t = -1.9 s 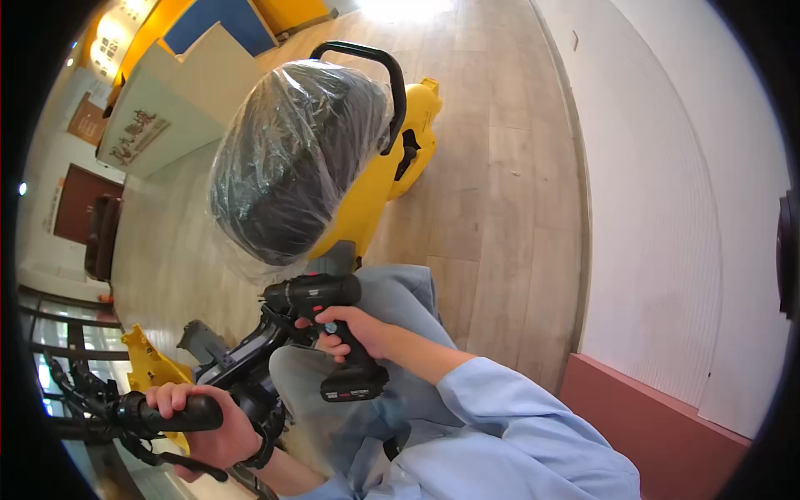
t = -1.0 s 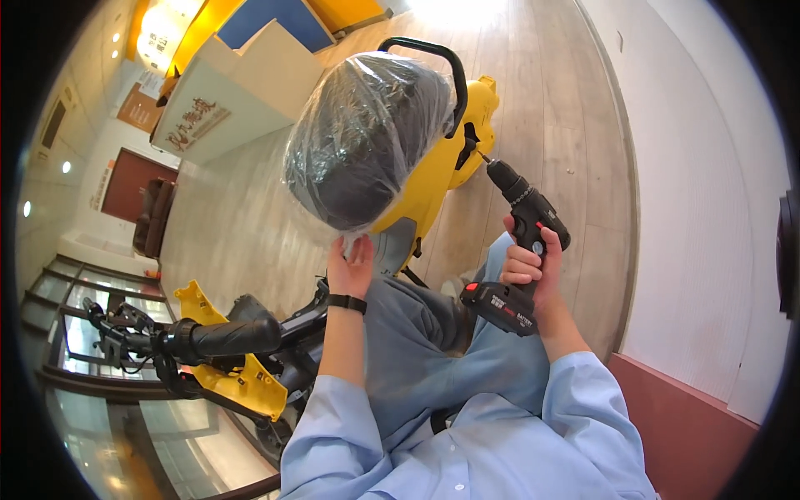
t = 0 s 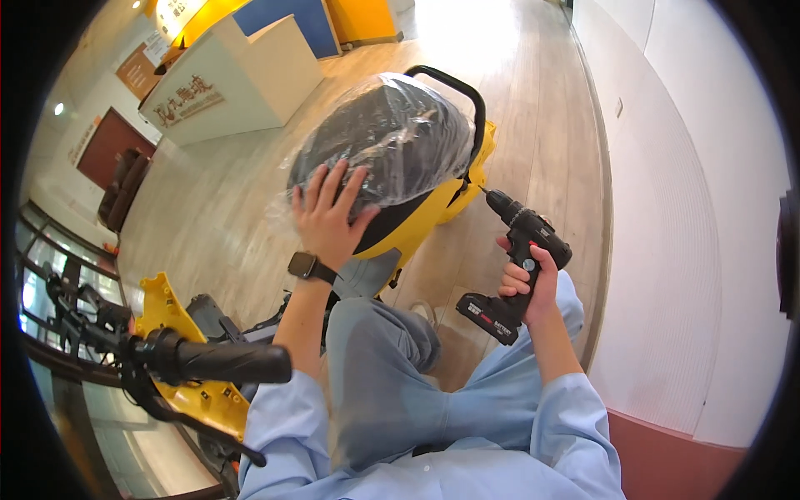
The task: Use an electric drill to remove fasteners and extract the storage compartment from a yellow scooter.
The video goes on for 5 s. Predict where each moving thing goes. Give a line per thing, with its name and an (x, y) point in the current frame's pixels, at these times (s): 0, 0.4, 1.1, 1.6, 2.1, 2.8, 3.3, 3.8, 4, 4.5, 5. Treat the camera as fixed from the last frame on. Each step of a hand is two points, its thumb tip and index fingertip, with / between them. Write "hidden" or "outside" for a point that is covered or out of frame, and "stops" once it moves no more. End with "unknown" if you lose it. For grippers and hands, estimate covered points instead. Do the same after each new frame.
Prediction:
black cordless drill: (525, 250) (523, 263) (523, 265) (521, 262) (504, 277) (489, 270) (531, 278) (543, 280) (540, 276) (530, 286) (517, 286)
clear plastic seat cover: (380, 140) (395, 135) (414, 116) (404, 147) stops
left hand: (373, 208)/(365, 168) (327, 189)/(329, 173) (416, 107)/(404, 91) (371, 288)/(378, 286) (388, 276)/(400, 279) (355, 300)/(367, 300) (340, 321)/(348, 317) (344, 298)/(351, 299) (341, 295)/(349, 305) (333, 298)/(339, 302) (336, 300)/(347, 300)
right hand: (534, 247)/(500, 239) (530, 259)/(502, 252) (528, 259)/(500, 253) (524, 253)/(498, 250) (501, 267)/(490, 277) (485, 261)/(473, 271) (529, 272)/(514, 280) (546, 275)/(528, 280) (541, 270)/(522, 276) (527, 279)/(514, 286) (510, 282)/(498, 289)

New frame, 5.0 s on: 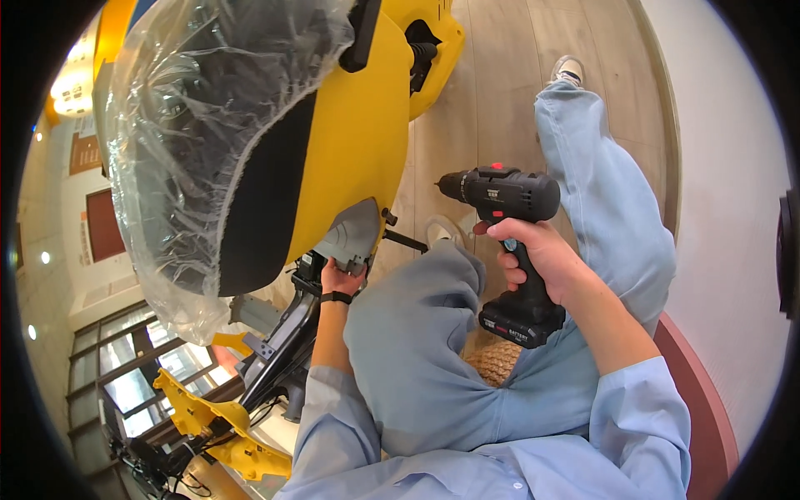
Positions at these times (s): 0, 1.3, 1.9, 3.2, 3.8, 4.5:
black cordless drill: (512, 227) (500, 235) (496, 234) (488, 229) (490, 221) (496, 219)
left hand: (332, 256)/(345, 249) (369, 246)/(330, 228) (371, 251)/(332, 227) (373, 264)/(368, 249) (367, 229)/(371, 205) (375, 210)/(374, 197)
right hand: (495, 230)/(484, 234) (484, 249)/(482, 250) (481, 252)/(479, 251) (471, 247)/(473, 248) (473, 237)/(476, 241) (479, 232)/(480, 237)

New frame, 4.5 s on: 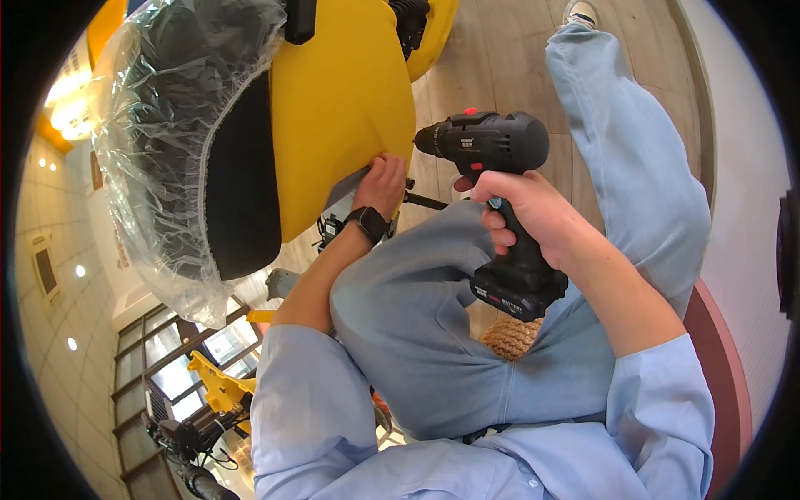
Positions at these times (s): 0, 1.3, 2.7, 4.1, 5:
black cordless drill: (498, 175) (505, 172) (572, 252) (339, 262) (409, 225)
clear plastic seat cover: (165, 119) (165, 119) (165, 119) (217, 128) (253, 92)
left hand: (389, 175)/(387, 162) (400, 228)/(396, 223) (373, 163)/(371, 160) (216, 193)/(215, 185) (266, 187)/(280, 170)
right hand: (477, 191)/(482, 196) (493, 179)/(476, 181) (647, 82)/(598, 127) (470, 171)/(421, 184) (482, 197)/(423, 202)

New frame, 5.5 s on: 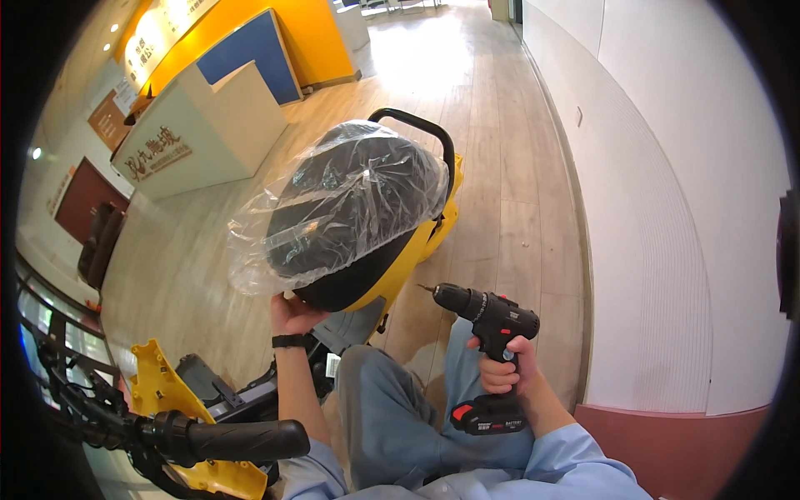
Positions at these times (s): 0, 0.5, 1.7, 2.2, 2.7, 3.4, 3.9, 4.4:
black cordless drill: (495, 340) (562, 277) (523, 353) stops
black scooter seat: (350, 219) (350, 219) (358, 201) (349, 211) (298, 218) (230, 281) (202, 327) (182, 353)
clear plastic seat cover: (342, 204) (342, 204) (342, 204) (341, 203) (295, 208) (229, 277) (187, 330) (171, 354)
left hand: (279, 276)/(307, 271) (270, 291)/(260, 290) (357, 289)/(330, 250) (362, 300)/(337, 259) (347, 312)/(278, 324) (316, 386)/(286, 372) (318, 396)/(305, 390) unknown
right hand: (514, 342)/(470, 342) (557, 295)/(533, 278) (522, 352)/(539, 334) (383, 131)/(382, 145) (272, 127)/(284, 148) (357, 174)/(351, 192) (366, 239)/(374, 246) (322, 331)/(308, 309)

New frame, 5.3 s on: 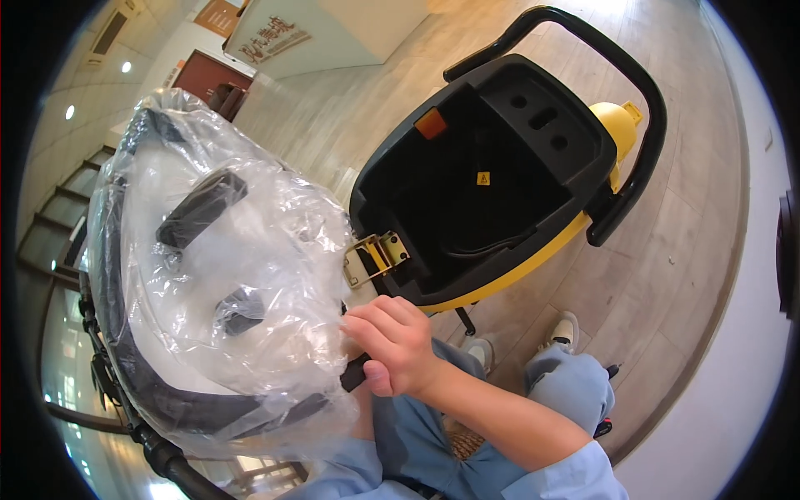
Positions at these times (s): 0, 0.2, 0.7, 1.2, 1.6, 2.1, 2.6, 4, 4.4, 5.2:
black cordless drill: (608, 422) (608, 422) (608, 422) (597, 395) (599, 386) (684, 429) (423, 489) (431, 286) (428, 285) (427, 307)
black scooter seat: (225, 275) (216, 284) (243, 238) (272, 239) (268, 243) (253, 264) (253, 264) (237, 325) (242, 326) (249, 321)
clear plastic seat cover: (222, 269) (211, 280) (236, 232) (268, 230) (266, 235) (251, 253) (251, 253) (234, 313) (239, 315) (249, 304)
left hand: (311, 312)/(329, 301) (316, 284)/(336, 271) (338, 287)/(365, 272) (343, 300)/(374, 284) (345, 302)/(374, 281) (398, 385)/(408, 381) (437, 461)/(456, 469) (283, 397)/(129, 382) (296, 406)/(163, 408) (296, 379)/(180, 355)
right hand: (360, 360)/(349, 323) (352, 368)/(339, 327) (669, 310)/(659, 307) (575, 416)/(595, 407) (580, 402)/(601, 393) (650, 413)/(667, 396) (526, 211)/(500, 222) (408, 245)/(445, 279) (401, 253)/(435, 278) (381, 264)/(433, 301)

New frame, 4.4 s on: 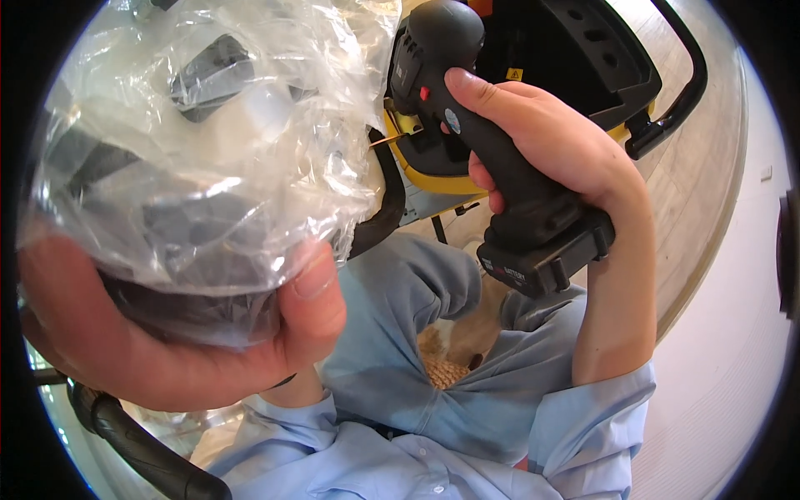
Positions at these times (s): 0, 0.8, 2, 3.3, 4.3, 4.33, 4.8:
black cordless drill: (475, 131) (480, 142) (496, 137) (493, 113) (649, 292) (644, 291) (651, 297)
black scooter seat: (212, 162) (221, 175) (229, 191) (231, 191) (151, 109) (156, 104) (153, 102)
clear plastic seat cover: (212, 144) (226, 151) (246, 166) (248, 164) (158, 75) (164, 70) (156, 79)
left hand: (289, 262)/(44, 240) (289, 222)/(107, 141) (284, 238)/(89, 197) (312, 219)/(120, 156) (345, 273)/(245, 199) (337, 268)/(236, 191) (529, 355)/(541, 366)
right hand: (450, 87)/(465, 142) (427, 89)/(469, 158) (397, 55)/(424, 121) (355, 81)/(392, 108) (642, 351)/(617, 285) (639, 349)/(612, 284) (651, 352)/(638, 304)

